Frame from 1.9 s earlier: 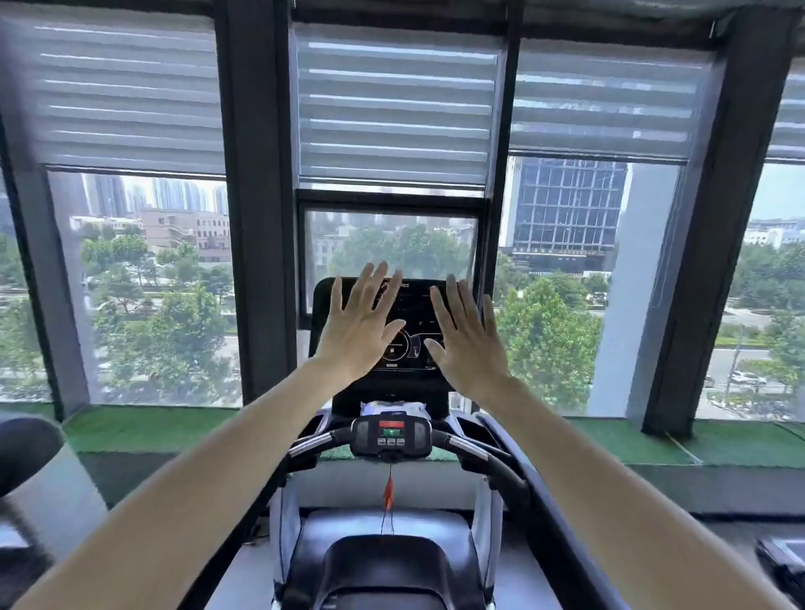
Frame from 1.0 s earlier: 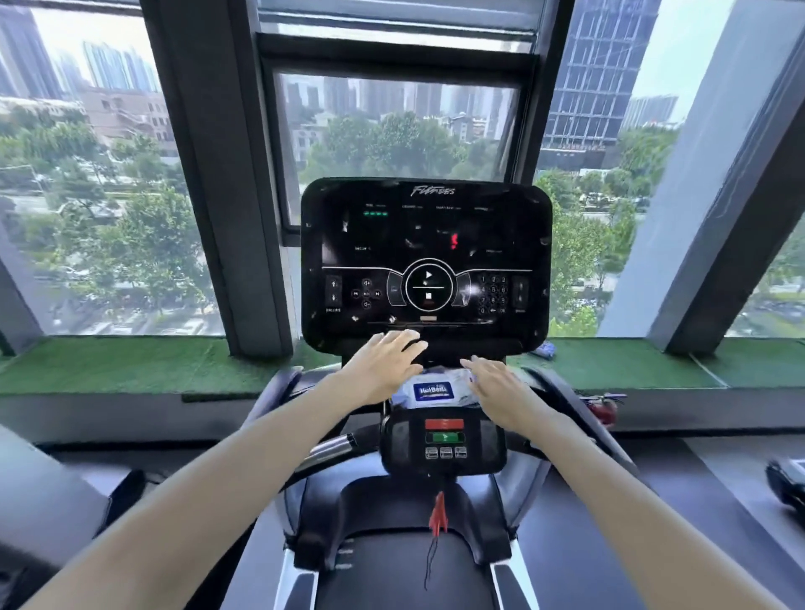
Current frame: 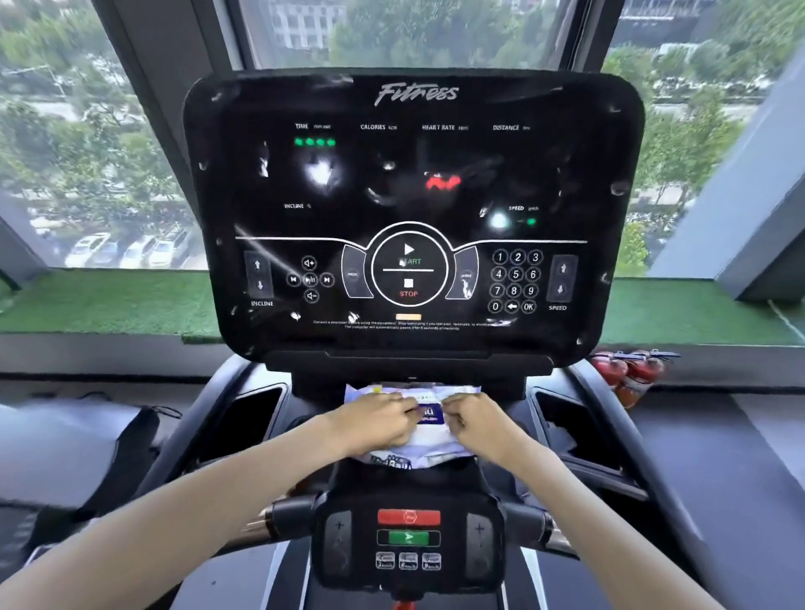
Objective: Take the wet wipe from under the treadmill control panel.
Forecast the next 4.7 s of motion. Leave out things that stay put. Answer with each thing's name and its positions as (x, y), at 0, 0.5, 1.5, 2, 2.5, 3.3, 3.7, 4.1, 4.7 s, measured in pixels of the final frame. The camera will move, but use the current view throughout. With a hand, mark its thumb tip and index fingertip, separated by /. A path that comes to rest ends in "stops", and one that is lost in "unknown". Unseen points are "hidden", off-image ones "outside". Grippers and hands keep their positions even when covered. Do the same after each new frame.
pack of wet wipes: (418, 424) (412, 428) (412, 433) (406, 427) (402, 434) (402, 437) (404, 435) (406, 437) (417, 436)
left hand: (398, 429)/(400, 421) (376, 418)/(407, 406) (441, 412)/(433, 410) (363, 422)/(365, 424) (390, 419)/(376, 410) (391, 415)/(393, 406) (393, 417)/(392, 414) (412, 420)/(401, 410) (414, 424)/(402, 401)
right hand: (457, 419)/(450, 427) (445, 421)/(433, 407) (448, 413)/(442, 410) (441, 421)/(431, 417) (413, 422)/(409, 416) (412, 406)/(410, 397) (412, 418)/(412, 412) (408, 415)/(411, 413) (426, 366)/(429, 370)

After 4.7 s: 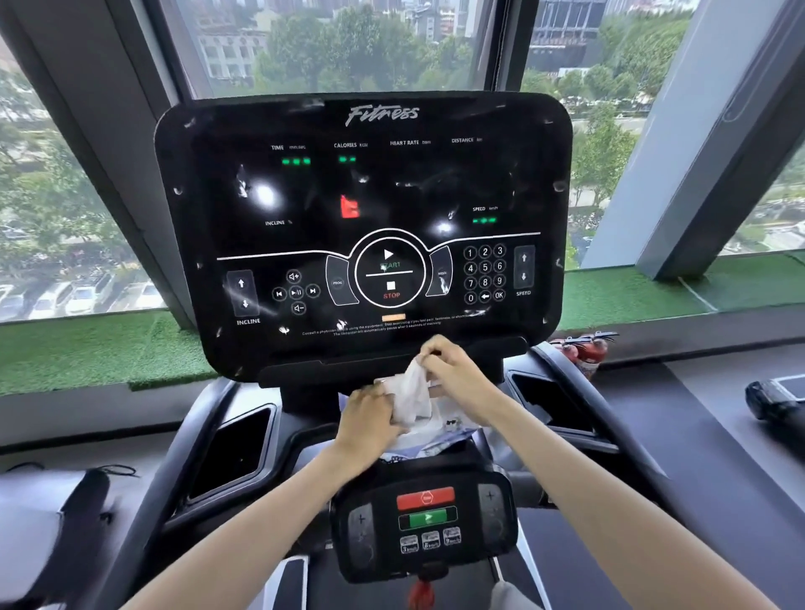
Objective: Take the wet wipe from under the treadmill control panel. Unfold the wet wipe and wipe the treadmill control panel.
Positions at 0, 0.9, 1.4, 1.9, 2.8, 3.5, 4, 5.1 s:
white wet wipe: (410, 391) (485, 436) (483, 433) (471, 413) (398, 281) (356, 251) (337, 242) (305, 231)
left hand: (409, 418)/(393, 399) (402, 418)/(429, 417) (408, 426)/(408, 428) (434, 406)/(430, 421) (395, 238)/(408, 242) (323, 179)/(353, 207) (280, 156)/(319, 178) (252, 157)/(298, 174)
right hand: (418, 358)/(422, 360) (450, 413)/(464, 417) (446, 416)/(449, 417) (434, 386)/(442, 392) (419, 243)/(412, 235) (412, 212)/(363, 237) (375, 310)/(377, 297) (371, 230)/(353, 249)

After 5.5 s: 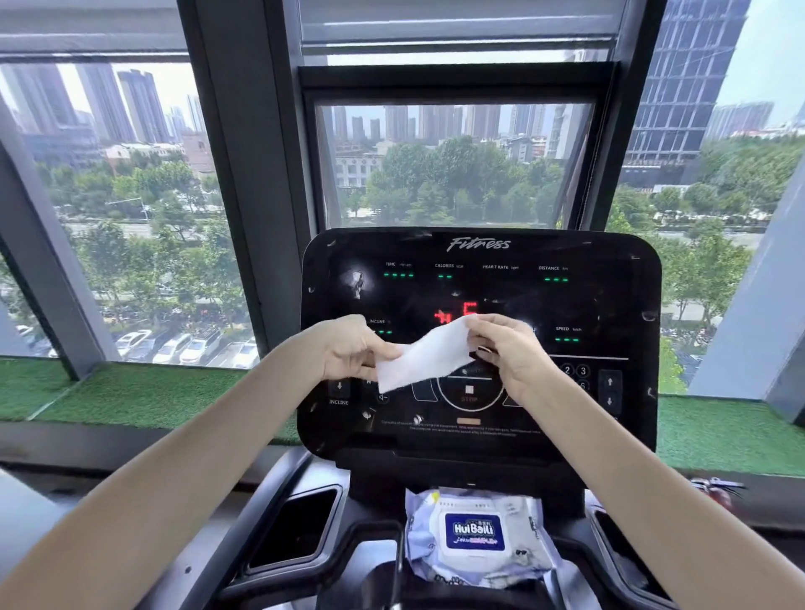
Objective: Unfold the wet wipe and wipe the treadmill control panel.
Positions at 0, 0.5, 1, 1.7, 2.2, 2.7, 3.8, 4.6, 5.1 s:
white wet wipe: (426, 353) (421, 342) (423, 350) (446, 365) (441, 351) (436, 365) (369, 336) (305, 288) (325, 258)
left hand: (399, 357)/(406, 364) (385, 327)/(387, 305) (386, 331)/(379, 346) (441, 355)/(441, 344) (431, 328)/(437, 315) (416, 346)/(425, 346) (355, 306)/(371, 319) (307, 282)/(303, 281) (306, 271)/(316, 264)
right hand: (465, 322)/(462, 324) (463, 316)/(467, 315) (462, 312)/(462, 317) (444, 297)/(454, 327) (465, 323)/(445, 331) (478, 345)/(446, 329) (368, 311)/(374, 316) (357, 291)/(348, 276) (360, 331)/(348, 295)

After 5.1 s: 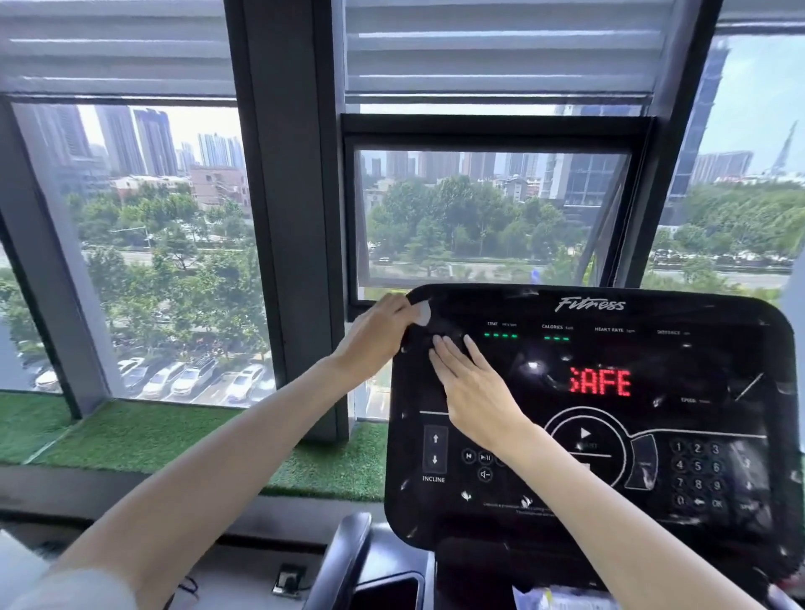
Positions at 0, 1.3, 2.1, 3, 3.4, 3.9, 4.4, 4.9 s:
white wet wipe: (419, 313) (411, 344) (421, 411) (416, 432) (414, 442) (409, 440) (416, 496) (430, 533)
left hand: (398, 327)/(409, 320) (398, 355)/(404, 356) (406, 412)/(415, 411) (397, 434)/(407, 432) (397, 444)/(408, 444) (395, 453)/(404, 448) (398, 499)/(406, 499) (411, 542)/(421, 536)
right hand: (458, 395)/(442, 354) (464, 389)/(439, 347) (477, 457)/(450, 405) (476, 455)/(449, 402) (475, 456)/(450, 405) (472, 469)/(442, 408) (467, 576)/(454, 525) (475, 585)/(456, 526)

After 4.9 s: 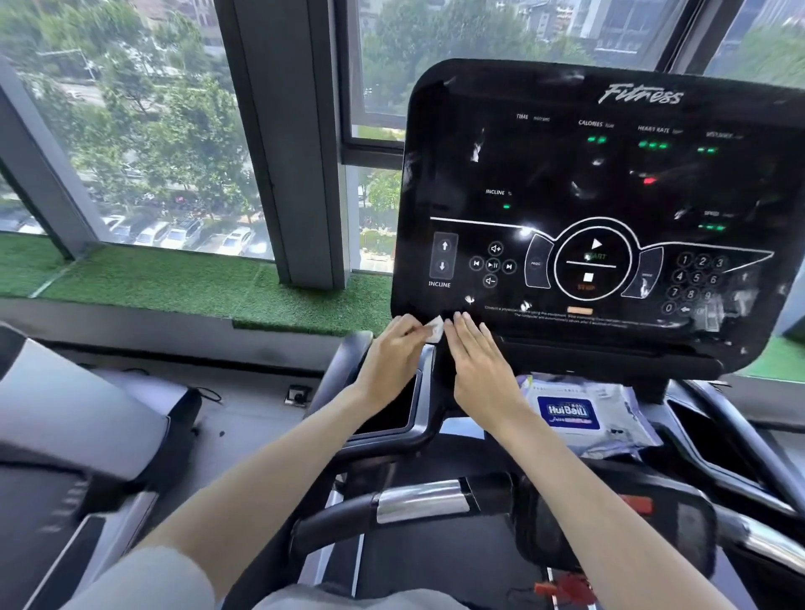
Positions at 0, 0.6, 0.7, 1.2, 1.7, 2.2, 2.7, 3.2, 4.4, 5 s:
white wet wipe: (433, 330) (405, 307) (435, 331) (418, 170) (494, 49) (487, 57) (456, 47) (542, 56) (559, 45) (568, 44)
left hand: (415, 336)/(425, 332) (396, 328)/(407, 323) (419, 336)/(428, 332) (412, 189)/(418, 191) (475, 68)/(485, 61) (478, 78)/(488, 77) (455, 60)/(460, 63) (536, 73)/(552, 50) (556, 63)/(559, 69) (571, 57)/(571, 62)
right hand: (471, 367)/(457, 326) (469, 364)/(457, 331) (468, 360)/(457, 331) (497, 279)/(492, 219) (550, 216)/(541, 152) (549, 213)/(540, 152) (556, 212)/(538, 149) (565, 193)/(540, 129) (643, 206)/(632, 135) (641, 204)/(631, 135)

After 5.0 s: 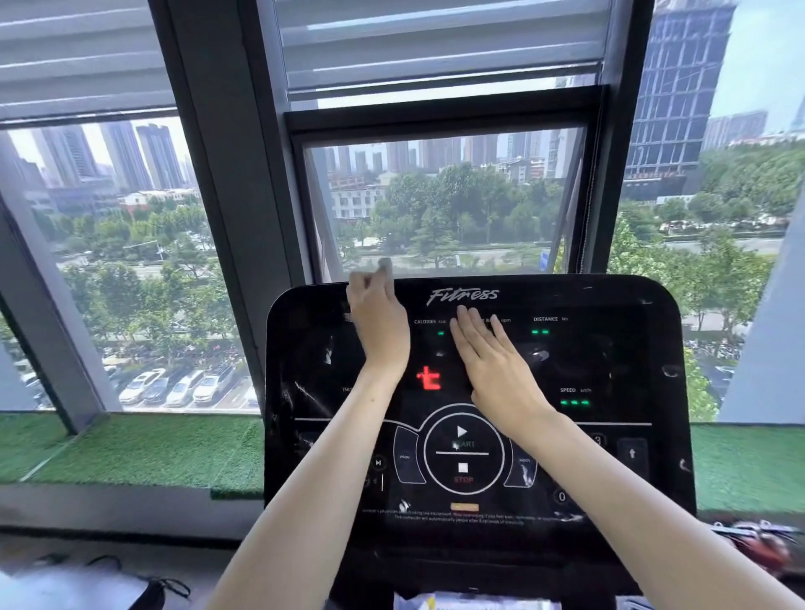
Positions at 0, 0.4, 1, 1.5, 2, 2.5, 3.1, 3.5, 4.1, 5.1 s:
white wet wipe: (384, 268) (449, 275) (445, 268) (515, 287) (485, 295) (455, 292) (485, 276) (557, 286) (579, 287) (565, 264)
left hand: (386, 278)/(394, 277) (444, 285)/(451, 280) (425, 302)/(447, 271) (494, 301)/(514, 282) (458, 309)/(479, 287) (441, 311)/(459, 286) (477, 296)/(486, 272) (533, 301)/(554, 279) (555, 302)/(578, 276) (565, 271)/(566, 263)
right hand: (496, 385)/(466, 326) (499, 374)/(462, 317) (547, 381)/(519, 324) (552, 382)/(522, 325) (550, 379)/(519, 321) (552, 387)/(519, 326) (598, 382)/(577, 314) (618, 391)/(594, 328) (618, 403)/(594, 334) (662, 385)/(629, 319)

